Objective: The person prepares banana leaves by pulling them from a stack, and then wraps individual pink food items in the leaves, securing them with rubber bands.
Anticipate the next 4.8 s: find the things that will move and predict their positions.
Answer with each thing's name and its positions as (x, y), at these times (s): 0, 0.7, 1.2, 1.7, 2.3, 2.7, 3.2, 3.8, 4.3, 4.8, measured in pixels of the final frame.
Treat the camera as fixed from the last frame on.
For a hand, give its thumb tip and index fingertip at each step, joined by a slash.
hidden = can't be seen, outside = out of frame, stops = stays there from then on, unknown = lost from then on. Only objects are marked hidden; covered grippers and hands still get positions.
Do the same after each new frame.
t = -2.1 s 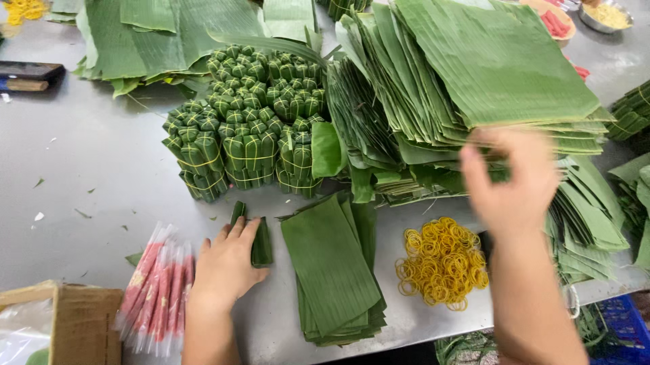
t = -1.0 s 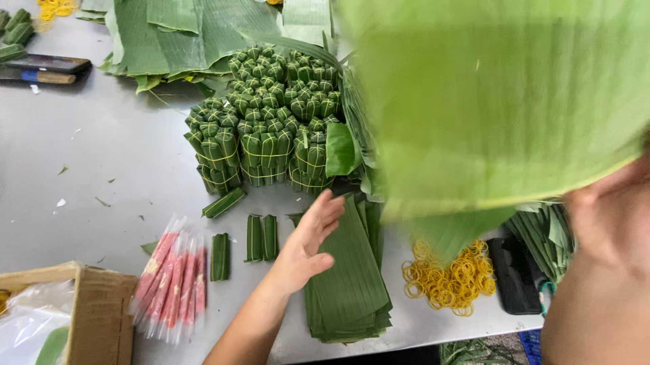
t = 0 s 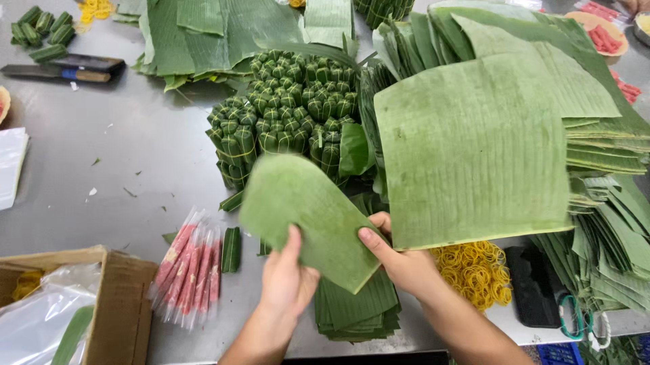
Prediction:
large pale banana leaf: (474, 152) (454, 152) (386, 186) (384, 179) (607, 87) (517, 90) stops
torn banana leaf piece: (305, 218) (301, 215) (287, 208) (322, 239) (245, 220) (317, 254) (402, 250) (355, 286) (366, 334) (366, 236)
left hand: (289, 228)/(302, 212) (308, 216)/(316, 207) (313, 222)/(329, 213) (301, 213)/(313, 208) (261, 228)/(263, 219) (326, 280)/(340, 271) (378, 309)/(390, 288) (341, 252)/(378, 247) (382, 321)/(386, 315) (347, 332)/(363, 305)
right hand: (367, 231)/(364, 233) (412, 225)/(405, 220) (359, 267)/(356, 264) (409, 260)/(392, 239) (561, 131)/(525, 147) (434, 213)/(398, 195) (396, 236)/(395, 225) (368, 330)/(361, 300) (370, 300)/(379, 294) (369, 273)/(361, 255)

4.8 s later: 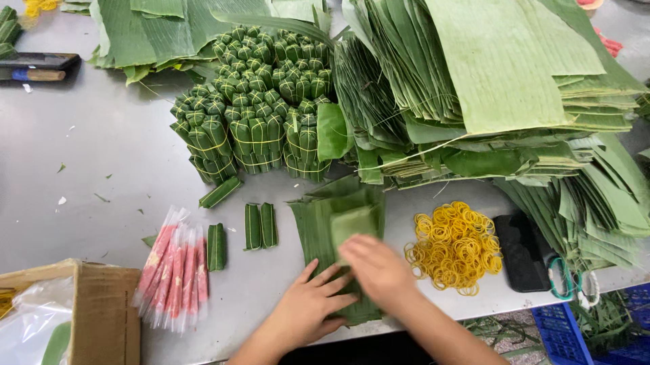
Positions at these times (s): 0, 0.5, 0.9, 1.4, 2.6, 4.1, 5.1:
torn banana leaf piece: (351, 228) (342, 244) (341, 248) (339, 247) (338, 224) hidden hidden
pink food stick in plastic: hidden hidden (227, 238) (344, 262) hidden hidden hidden
dark banana leaf wrapper: (320, 243) (320, 243) (320, 243) (320, 243) (320, 243) (340, 252) (328, 208)
left hand: (339, 326)/(353, 299) (163, 240)/(157, 249) (241, 246)/(235, 239) (323, 259)/(312, 268) (330, 250)/(330, 243) (337, 273)/(335, 259) (344, 223)/(339, 202)
right hand: (357, 266)/(346, 249) (340, 280)/(328, 265) (340, 274)/(334, 249) (366, 264)/(375, 270) (346, 249)/(342, 232) (348, 273)/(349, 258) (355, 219)/(357, 200)

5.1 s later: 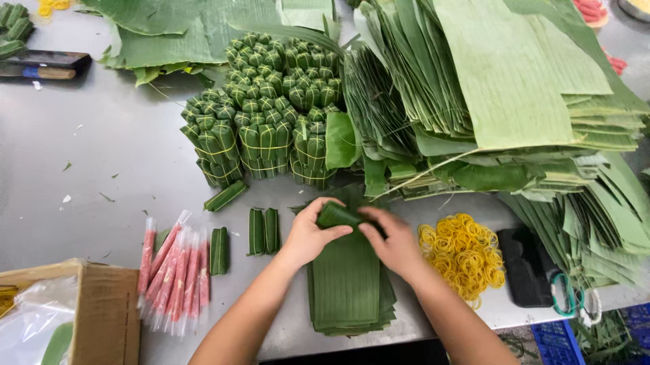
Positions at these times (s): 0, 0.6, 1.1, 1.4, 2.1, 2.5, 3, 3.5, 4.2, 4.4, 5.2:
dark banana leaf wrapper: (340, 217) (344, 235) (375, 250) (370, 246) (375, 277) (376, 281) (371, 261) (359, 235) (354, 224) (359, 235) (352, 246)
yellow rubber band: hidden hidden hidden hidden hidden hidden hidden (455, 230) (355, 230) (357, 232) (351, 246)
left hand: (348, 230)/(344, 209) (355, 235)/(357, 218) (360, 280)/(367, 212) (365, 261)/(367, 225) (370, 259)/(385, 278) (363, 309)/(381, 244) (373, 292)/(367, 222) (362, 267)/(352, 205) (360, 260)/(347, 197) (356, 261)/(362, 213) (362, 277)/(342, 209)
right hand: (360, 226)/(362, 207) (365, 276)/(365, 238) (383, 278)/(383, 229) (370, 254)/(365, 225) (373, 267)/(368, 244) (388, 251)/(374, 244) (383, 234)/(372, 231) (457, 226)/(459, 222) (370, 271)/(371, 269) (363, 271)/(364, 267) (368, 272)/(350, 250)

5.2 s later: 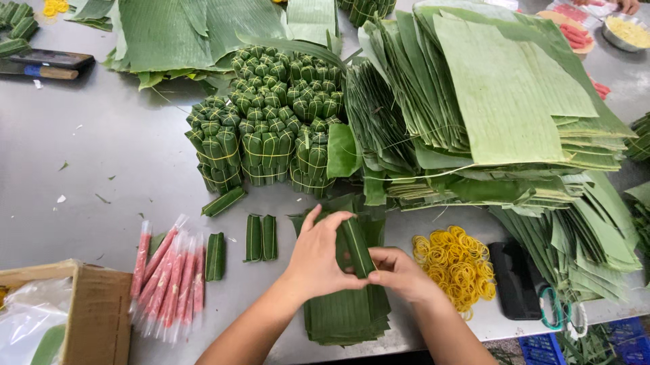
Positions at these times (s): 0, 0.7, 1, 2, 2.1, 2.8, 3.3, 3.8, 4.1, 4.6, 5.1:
large pale banana leaf: (497, 89) (497, 89) (520, 94) (321, 208) (341, 231) (301, 224) (272, 201) (354, 307) (350, 330) (346, 243) (346, 245)
dark banana leaf wrapper: (357, 247) (340, 307) (230, 261) (237, 256) stops
yellow rubber band: (356, 247) (340, 307) (230, 261) (237, 256) stops
left hand: (365, 279)/(348, 212) (331, 344)/(347, 263) (244, 287)/(222, 230) (315, 230)/(317, 214) (313, 234)/(327, 223) (305, 226)/(319, 210) (285, 217)/(294, 200) (337, 258)/(360, 267) (365, 310)/(368, 303) (326, 273)/(313, 246) (178, 248)/(167, 252)
right hand: (370, 274)/(351, 253) (385, 272)/(383, 268) (498, 166)/(506, 148) (380, 261)/(378, 233) (378, 249)/(377, 246) (363, 267)/(357, 266) (450, 359)/(447, 348) (378, 333)/(355, 303) (356, 292)/(372, 289) (356, 274)/(343, 259) (344, 293)/(334, 271)

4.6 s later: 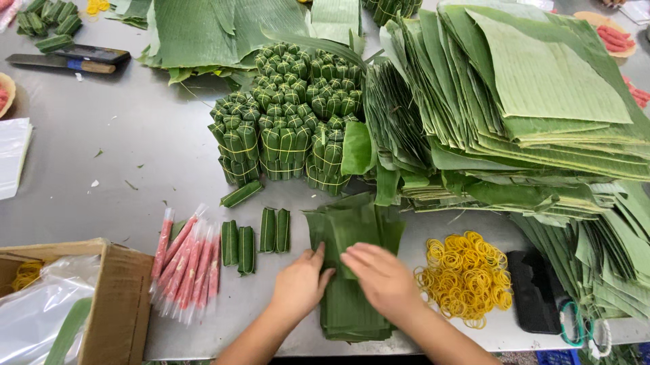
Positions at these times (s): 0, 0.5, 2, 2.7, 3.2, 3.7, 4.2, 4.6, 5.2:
large pale banana leaf: (352, 241) (354, 244) (357, 239) (358, 233) (359, 234) (355, 256) hidden hidden hidden
pink food stick in plastic: (180, 238) (184, 234) (360, 257) hidden hidden (343, 257) hidden hidden hidden
dark banana leaf wrapper: (350, 304) (350, 304) (350, 304) (350, 304) (350, 304) (368, 285) (366, 251) (364, 253) (363, 230)
left hand: (332, 271)/(321, 243) (192, 239)/(181, 242) (340, 256)/(331, 257) (355, 254)/(350, 241) (353, 258)/(351, 247) (355, 320)/(355, 305) (361, 262)/(358, 257) (357, 277)/(355, 263) (355, 248)/(352, 237)
right hand: (361, 273)/(349, 257) (349, 292)/(340, 269) (375, 262)/(383, 267) (366, 270)/(363, 252) (367, 259)/(364, 246) (368, 275)/(363, 257) (372, 274)/(375, 256) (366, 277)/(364, 263) (368, 249)/(366, 238)

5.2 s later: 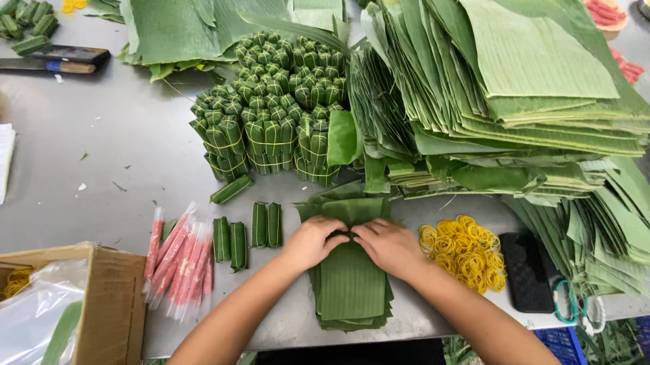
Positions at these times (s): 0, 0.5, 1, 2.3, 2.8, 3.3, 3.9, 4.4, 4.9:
dark banana leaf wrapper: (350, 223) (340, 220) (349, 239) (373, 259) (374, 276) (362, 256) (364, 270) (384, 284) (361, 252)
yellow rubber band: hidden hidden hidden hidden hidden hidden (440, 235) (397, 242) (358, 252)
left hand: (346, 241)/(343, 230) (345, 236)/(342, 214) (357, 252)/(359, 228) (371, 292)/(366, 225) (374, 304)/(377, 237) (364, 286)/(356, 218) (367, 304)/(369, 236) (372, 319)/(379, 246) (355, 281)/(372, 226)
right hand: (358, 241)/(357, 230) (357, 230)/(357, 206) (355, 287)/(346, 249) (389, 238)/(378, 220) (386, 249)/(372, 242) (434, 238)/(440, 228) (441, 238)/(441, 232) (413, 232)/(414, 249) (361, 288)/(368, 286)

